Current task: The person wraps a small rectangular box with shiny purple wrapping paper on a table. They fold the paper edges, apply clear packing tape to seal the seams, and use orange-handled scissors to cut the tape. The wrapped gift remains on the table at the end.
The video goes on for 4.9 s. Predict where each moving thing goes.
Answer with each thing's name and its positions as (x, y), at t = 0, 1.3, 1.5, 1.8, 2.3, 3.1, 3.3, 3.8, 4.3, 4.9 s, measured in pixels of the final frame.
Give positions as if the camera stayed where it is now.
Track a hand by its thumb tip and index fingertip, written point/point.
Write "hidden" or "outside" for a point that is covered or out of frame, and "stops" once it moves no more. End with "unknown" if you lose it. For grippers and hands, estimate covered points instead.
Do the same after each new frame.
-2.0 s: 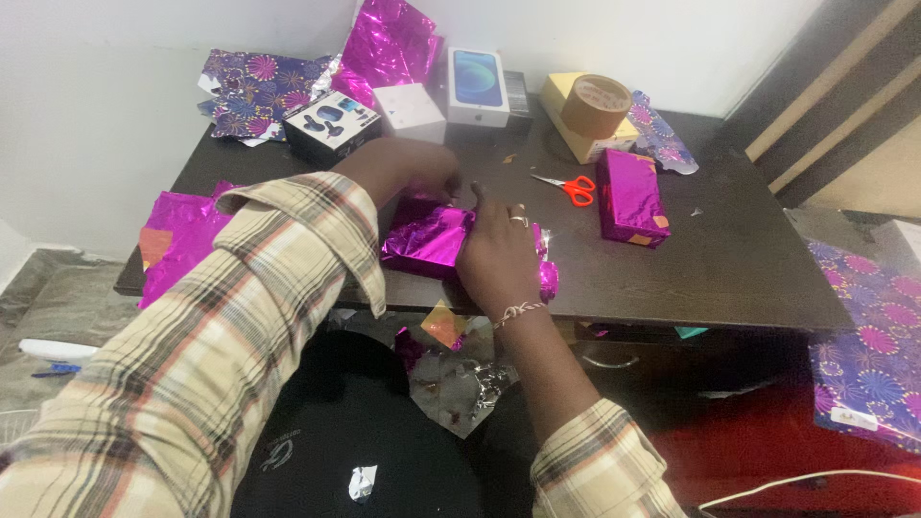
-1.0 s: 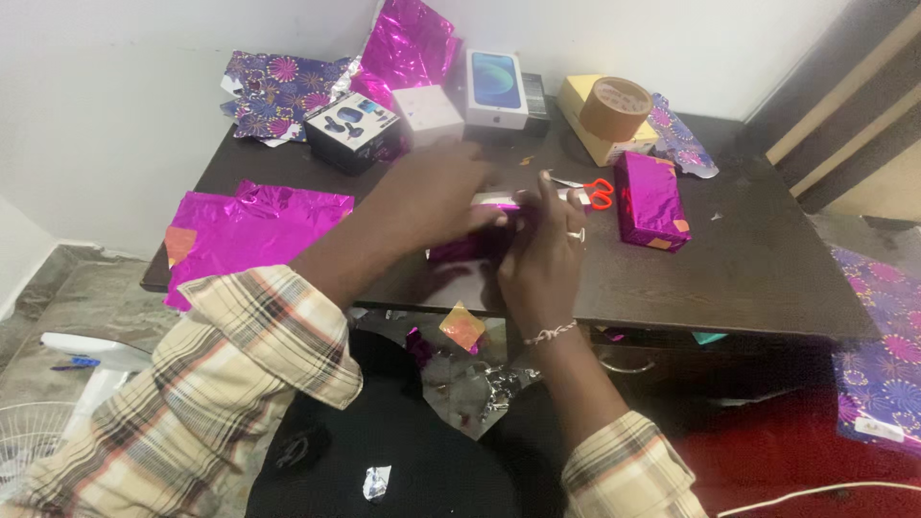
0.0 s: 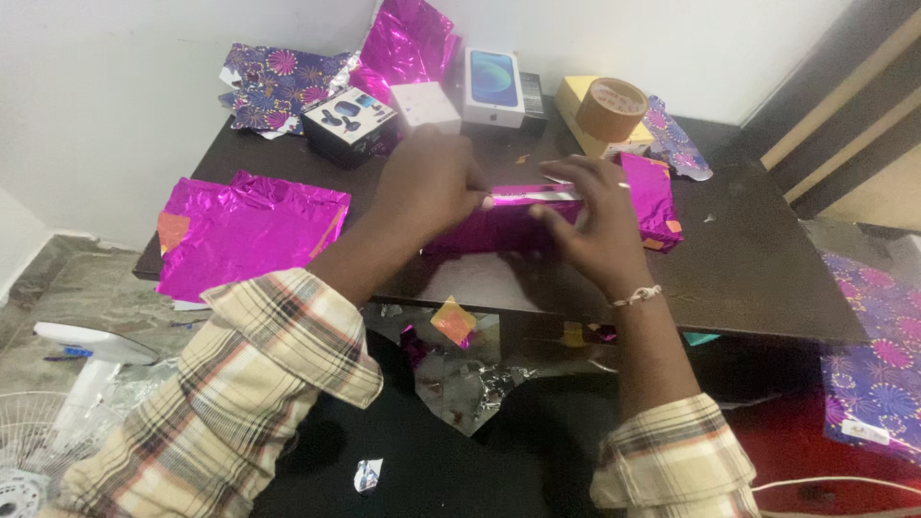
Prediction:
box partly wrapped in shiny purple paper: (504, 220) (502, 221) (495, 221) (486, 222) (435, 210) (430, 213) (443, 213) stops
roll of brown packing tape: (612, 109) (612, 109) (612, 109) (612, 109) (612, 109) (612, 109) (612, 109) (612, 109) (609, 106) (478, 111)
left hand: (485, 203)/(484, 190) (478, 202)/(479, 192) (474, 198)/(476, 186) (467, 199)/(465, 187) (412, 179)/(407, 171) (402, 128)/(397, 110) (406, 83)/(431, 57) (429, 95)/(443, 88) (444, 97)/(455, 111) (486, 139)/(478, 127)
right hand: (535, 217)/(548, 178) (532, 217)/(542, 181) (509, 219)/(505, 190) (505, 218)/(504, 189) (456, 195)/(440, 172) (462, 199)/(442, 180) (461, 197)/(446, 182) (467, 206)/(457, 185) (592, 131)/(605, 97) (492, 169)/(487, 148)

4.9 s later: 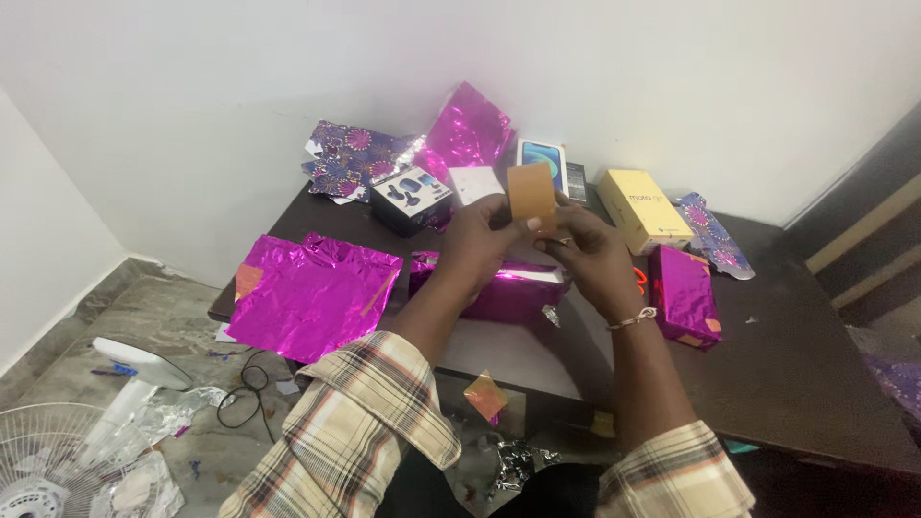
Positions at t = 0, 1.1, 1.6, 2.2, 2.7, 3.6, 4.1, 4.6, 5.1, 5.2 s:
roll of brown packing tape: (532, 197) (538, 203) (532, 203) (537, 208) (544, 215) (541, 217) (557, 219) (544, 216) stops
left hand: (537, 221)/(529, 208) (545, 246)/(532, 229) (549, 248)/(533, 233) (537, 213)/(533, 218) (532, 208)/(532, 215) (512, 200)/(522, 220) (552, 242)/(542, 236) (515, 202)/(528, 212) (513, 195)/(529, 209) (524, 203)/(531, 218)
right hand: (539, 246)/(536, 227) (576, 219)/(551, 206) (569, 204)/(546, 203) (573, 234)/(555, 195) (557, 238)/(556, 217) (559, 256)/(554, 229) (582, 237)/(576, 217) (567, 245)/(559, 221) (565, 249)/(554, 235) (569, 244)/(558, 229)

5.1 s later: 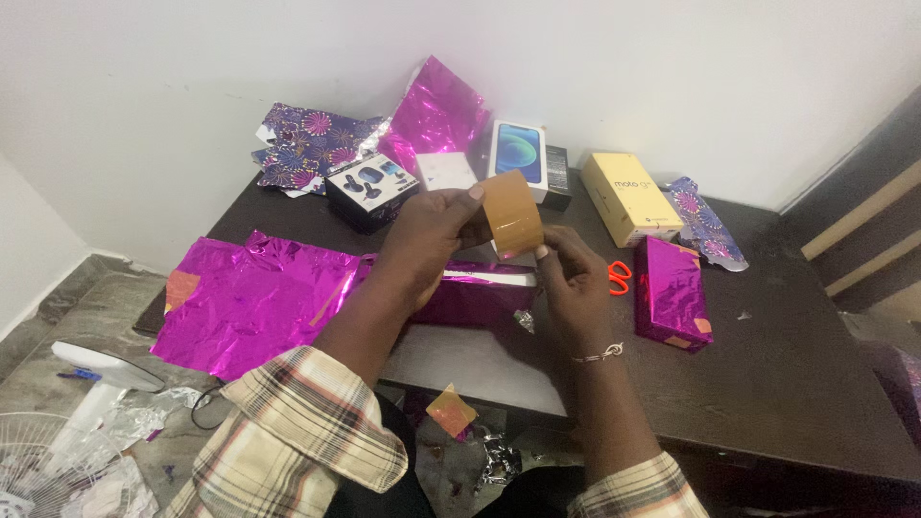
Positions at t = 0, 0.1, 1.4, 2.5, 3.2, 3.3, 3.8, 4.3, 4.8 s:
left hand: (478, 187)/(500, 202) (490, 196)/(502, 213) (508, 231)/(507, 219) (510, 239)/(511, 226) (514, 239)/(517, 225) (513, 240)/(514, 224) stops
right hand: (539, 247)/(528, 232) (544, 242)/(533, 225) (555, 242)/(557, 228) (547, 246)/(552, 246) (551, 243)/(528, 241) (551, 244)/(532, 240) (547, 248)/(527, 241) (558, 245)/(534, 236) (554, 243)/(544, 232)

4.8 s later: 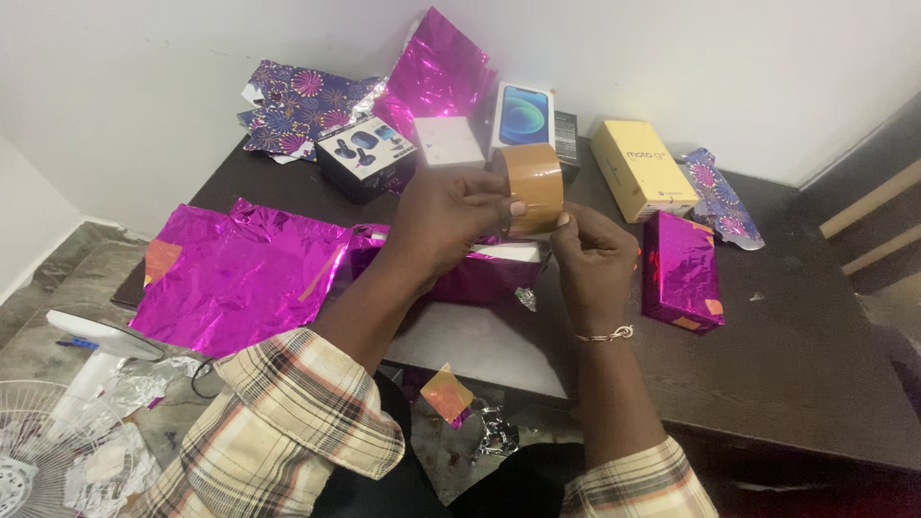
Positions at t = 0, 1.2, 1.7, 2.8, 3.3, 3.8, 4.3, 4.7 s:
roll of brown packing tape: (528, 190) (526, 178) (536, 182) (539, 174) (536, 176) (556, 181) (553, 190) (552, 192)
left hand: (518, 207)/(517, 193) (519, 206)/(520, 191) (523, 223)/(524, 202) (520, 208)/(523, 194) (515, 198)/(520, 192) (510, 206)/(489, 141) (522, 217)/(529, 200) (524, 213)/(529, 204)
right hand: (563, 217)/(553, 206) (554, 218)/(560, 195) (564, 224)/(553, 214) (565, 221)/(548, 207) (562, 216)/(595, 161) (536, 220)/(613, 156) (544, 221)/(608, 154) (579, 225)/(609, 157)

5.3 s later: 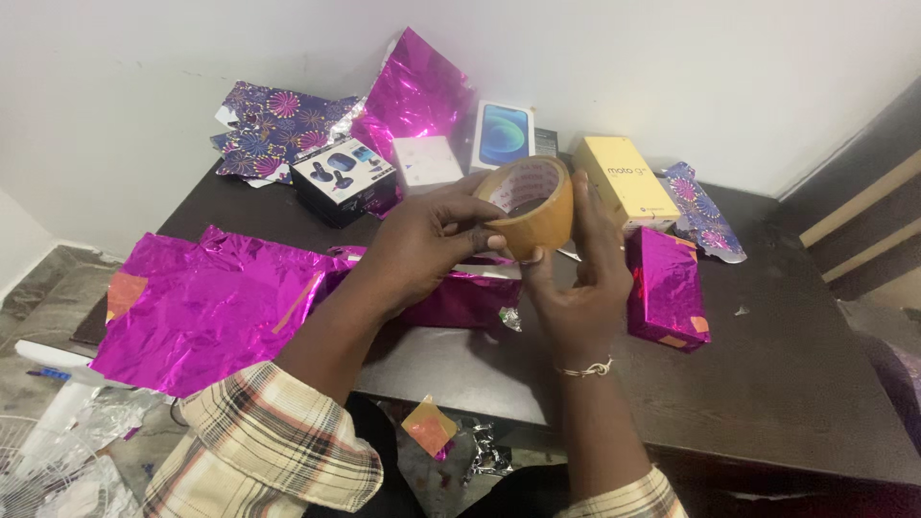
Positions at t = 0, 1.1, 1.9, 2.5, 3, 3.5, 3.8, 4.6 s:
roll of brown packing tape: (524, 207) (510, 212) (511, 215) (518, 202) (503, 197) (506, 206) stops
left hand: (499, 243)/(505, 214) (491, 242)/(494, 222) (493, 247)/(493, 222) (485, 256)/(495, 222) (500, 228)/(502, 202) (505, 259)/(500, 235) (503, 267)/(498, 248) (505, 241)/(497, 227)
right hand: (537, 246)/(585, 178) (524, 246)/(569, 188) (545, 236)/(567, 202) (539, 237)/(566, 185) (515, 251)/(524, 218) (535, 248)/(529, 227) (533, 248)/(527, 234) (547, 239)/(536, 201)

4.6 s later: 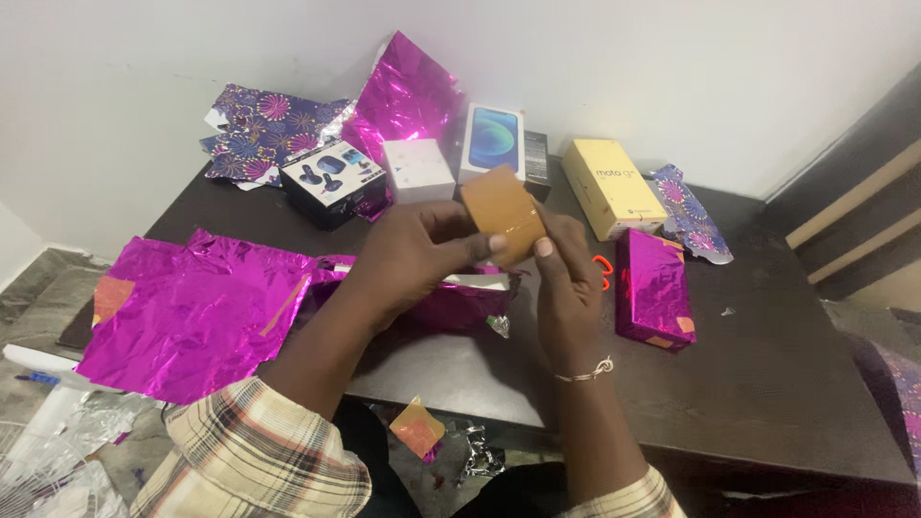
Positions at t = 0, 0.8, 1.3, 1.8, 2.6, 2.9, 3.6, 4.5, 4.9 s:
roll of brown packing tape: (502, 216) (502, 201) stops
left hand: (497, 246)/(489, 232) (493, 252)/(485, 222) (484, 246)/(476, 233) stops
right hand: (539, 244)/(527, 206) (541, 220)/(551, 166) (503, 217)/(552, 163) (499, 217)/(545, 159) (506, 216)/(496, 210) (499, 218)/(499, 222) (504, 220)/(503, 213) (512, 221)/(513, 230) (505, 221)/(515, 230)

